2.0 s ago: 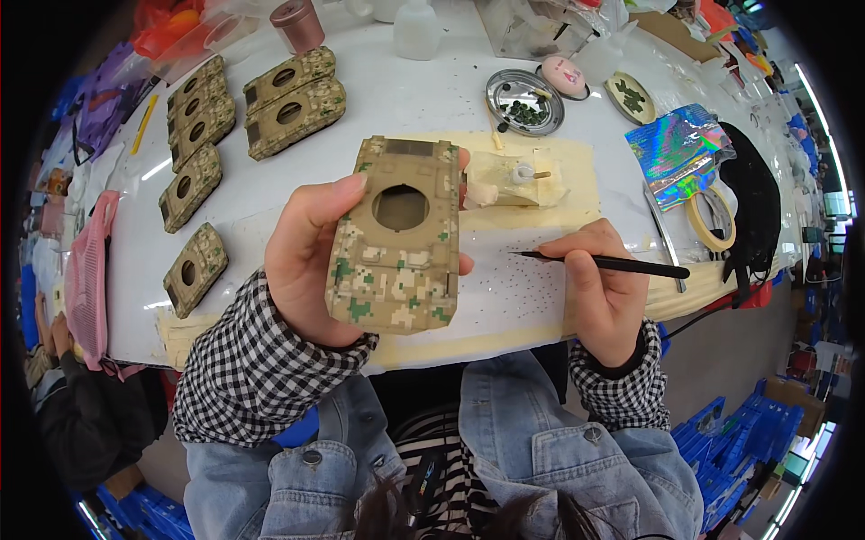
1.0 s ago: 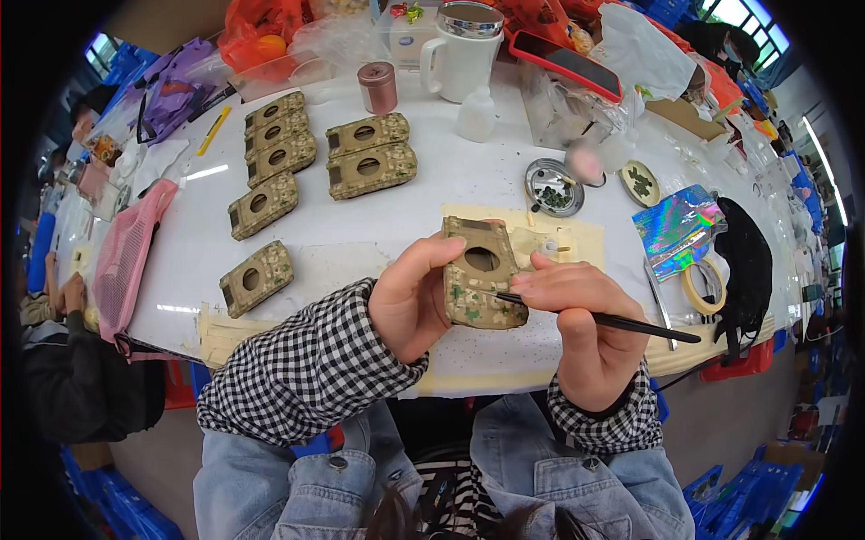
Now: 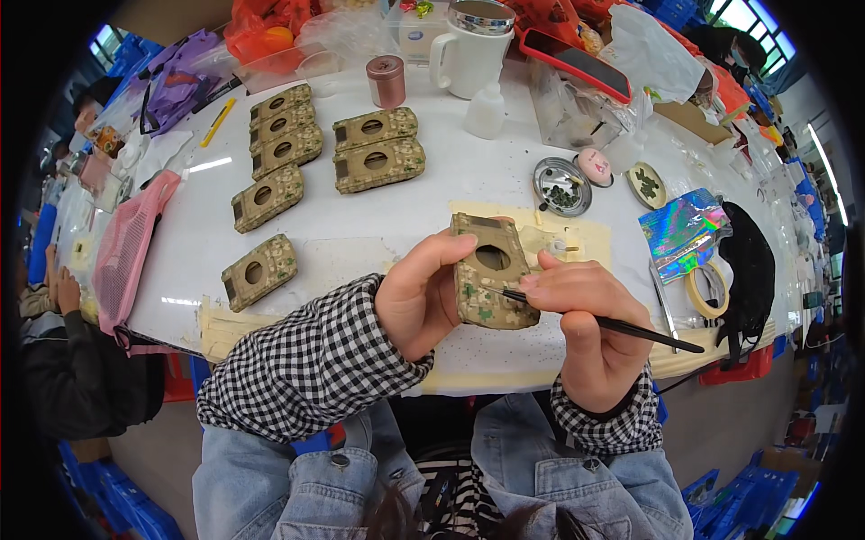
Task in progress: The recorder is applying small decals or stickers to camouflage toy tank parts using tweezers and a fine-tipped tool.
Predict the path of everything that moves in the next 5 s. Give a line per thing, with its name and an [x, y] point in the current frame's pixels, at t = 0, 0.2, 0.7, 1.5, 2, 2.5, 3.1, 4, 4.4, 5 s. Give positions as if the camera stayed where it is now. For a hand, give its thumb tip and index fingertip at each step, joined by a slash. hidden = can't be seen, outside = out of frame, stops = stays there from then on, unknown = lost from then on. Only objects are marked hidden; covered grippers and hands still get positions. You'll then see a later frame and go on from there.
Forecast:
black tweezers: [603, 321] [603, 322] [602, 324] [604, 320] [603, 322] [658, 301] [604, 280] [613, 292] [611, 292] [646, 290]
small thin wooden applicator stick: [570, 248] [570, 248] [570, 248] [570, 248] [570, 248] [570, 248] [571, 246] [548, 283] [547, 282] [593, 262]

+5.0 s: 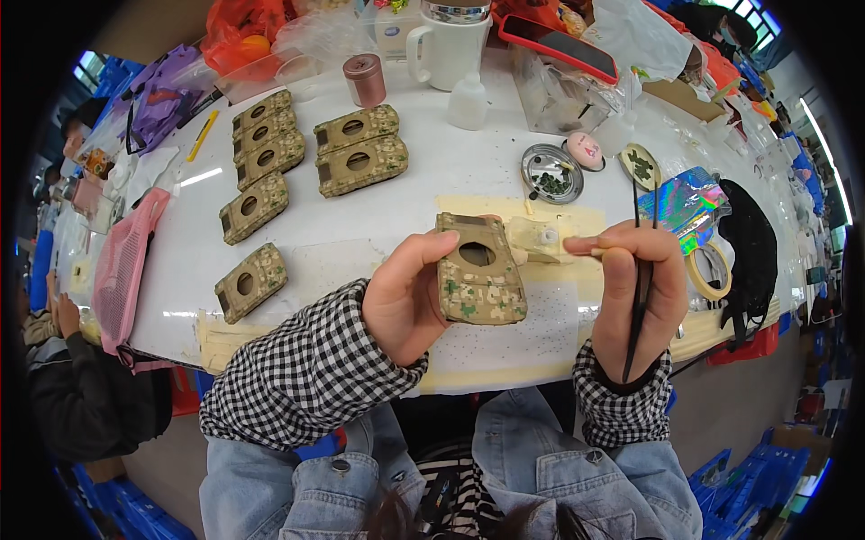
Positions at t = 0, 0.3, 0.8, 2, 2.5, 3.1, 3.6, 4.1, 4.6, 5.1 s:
camouflage toy tank hull: [480, 269] [474, 264] [463, 265] hidden [461, 265] [462, 264] [462, 264] [461, 264] [469, 283] [469, 310]
black tweezers: [641, 277] [607, 262] [617, 328] [602, 311] [604, 310] [604, 310] [604, 309] [607, 304] [633, 297] [625, 276]
small thin wooden applicator stick: [584, 250] [567, 229] [560, 238] stops
left hand: [447, 229]/[500, 224] [439, 225]/[499, 218] [415, 218]/[478, 214] unknown
right hand: [601, 246]/[606, 237] [581, 232]/[594, 220] [589, 324]/[600, 289] [568, 319]/[572, 314] [568, 318]/[570, 314] [570, 317]/[572, 315] [570, 316]/[571, 314] [574, 311]/[575, 309] [612, 293]/[607, 295] [607, 272]/[600, 270]

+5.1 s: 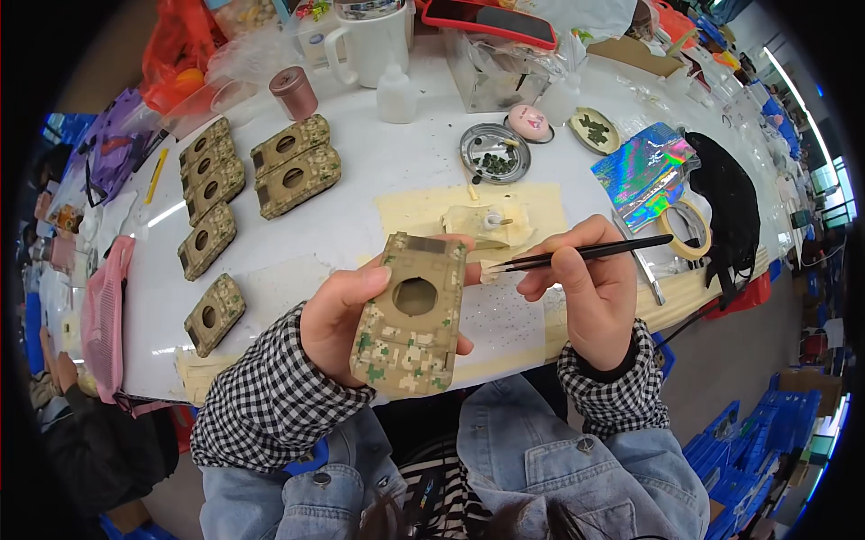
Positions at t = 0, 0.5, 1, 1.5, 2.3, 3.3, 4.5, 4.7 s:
camouflage toy tank hull: [411, 315] [411, 314] [411, 319] [412, 340] stops
black tweezers: [581, 252] [585, 259] [600, 251] [582, 229] [600, 239] [591, 242] [586, 235] [584, 233]
left hand: [379, 269]/[453, 248] [379, 269]/[454, 244] [378, 277]/[455, 248] [385, 307]/[470, 261] [396, 309]/[476, 256] [395, 319]/[471, 264] [385, 314]/[469, 253] [387, 309]/[469, 254]
right hand: [558, 252]/[553, 249] [562, 258]/[556, 248] [573, 251]/[568, 241] [567, 220]/[557, 232] [589, 230]/[576, 228] [575, 234]/[562, 233] [575, 221]/[559, 226] [576, 220]/[559, 226]

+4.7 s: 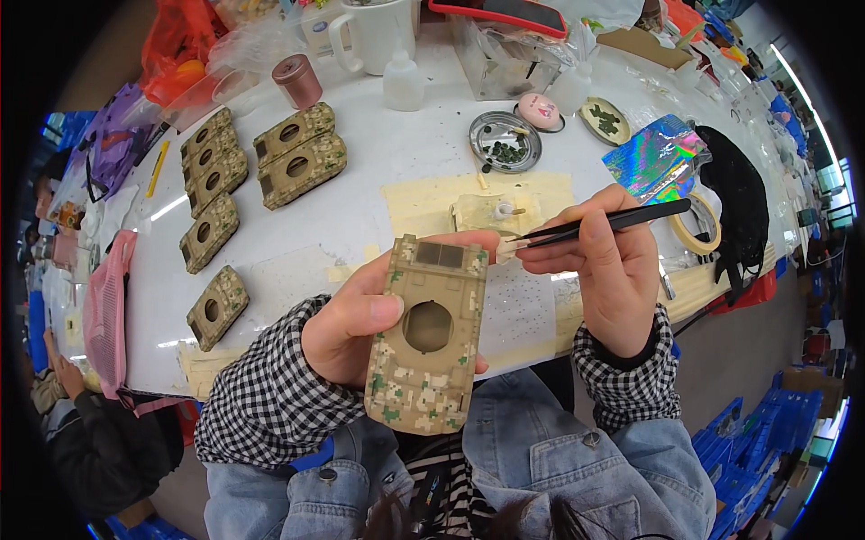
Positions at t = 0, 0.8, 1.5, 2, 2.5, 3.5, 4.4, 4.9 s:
camouflage toy tank hull: [427, 335] [427, 342] [401, 263] [415, 251] [432, 302] stops
black tweezers: [599, 225] [587, 221] [617, 212] [586, 182] [523, 203] [520, 206] [521, 219] [527, 210]
left hand: [396, 304]/[480, 246] [396, 312]/[484, 257] [355, 226]/[409, 190] [380, 229]/[410, 186] [421, 256]/[441, 277] [416, 255]/[429, 277] [422, 268]/[428, 282] [420, 267]/[430, 280]
right hand: [592, 211]/[573, 217] [587, 202]/[563, 224] [619, 194]/[595, 211] [550, 188]/[536, 177] [500, 208]/[498, 214] [498, 211]/[492, 214] [489, 243]/[488, 222] [507, 217]/[499, 203]

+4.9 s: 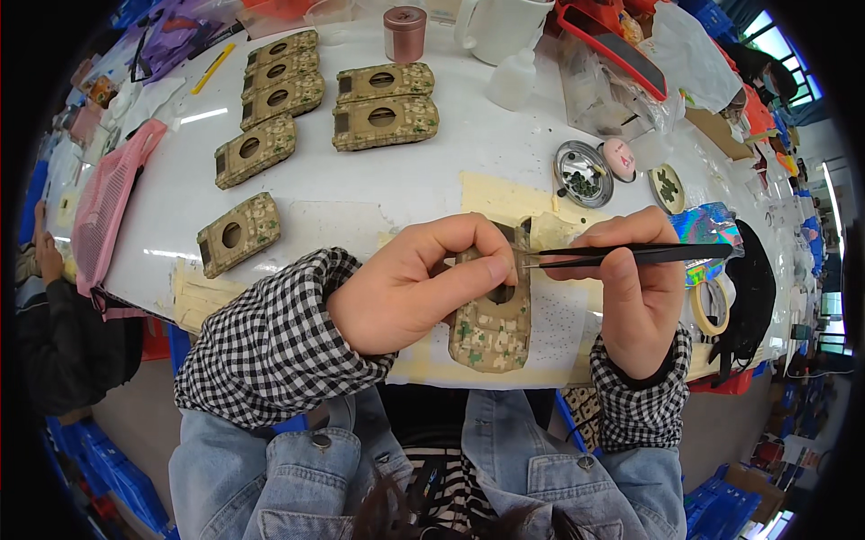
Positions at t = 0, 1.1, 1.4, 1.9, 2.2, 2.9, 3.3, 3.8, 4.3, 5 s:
camouflage toy tank hull: [491, 304] [492, 306] [492, 306] [490, 302] [490, 298] [479, 279] [483, 325] [482, 334] stops
black tweezers: [624, 255] [623, 257] [623, 257] [629, 271] [636, 268] [651, 266] [638, 276] [631, 268] stops

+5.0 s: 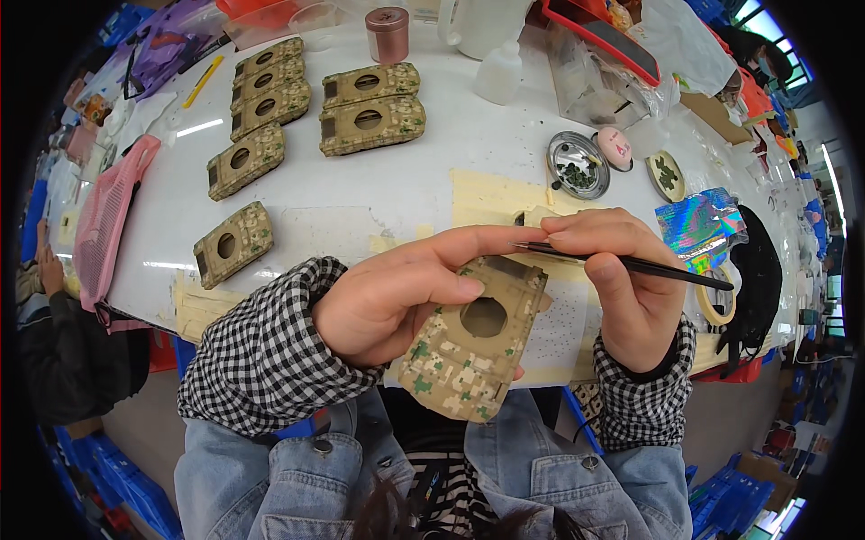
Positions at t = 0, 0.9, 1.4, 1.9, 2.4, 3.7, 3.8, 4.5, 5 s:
camouflage toy tank hull: [476, 336] [464, 363] [464, 364] [464, 364] [463, 371] [463, 353] [462, 353] [463, 352] [467, 332]
left hand: [482, 282]/[528, 239] [484, 319]/[528, 288] [485, 320]/[526, 290] [483, 322]/[526, 293] [485, 333]/[530, 305] [479, 307]/[526, 250] [479, 306]/[525, 251] [480, 307]/[526, 254] [493, 267]/[516, 275]
right hand: [581, 259]/[562, 241] [591, 278]/[566, 268] [593, 267]/[565, 267] [603, 261]/[570, 265] [587, 283]/[567, 279] [615, 247]/[574, 242] [612, 245]/[572, 241] [606, 247]/[567, 240] [605, 250]/[567, 247]

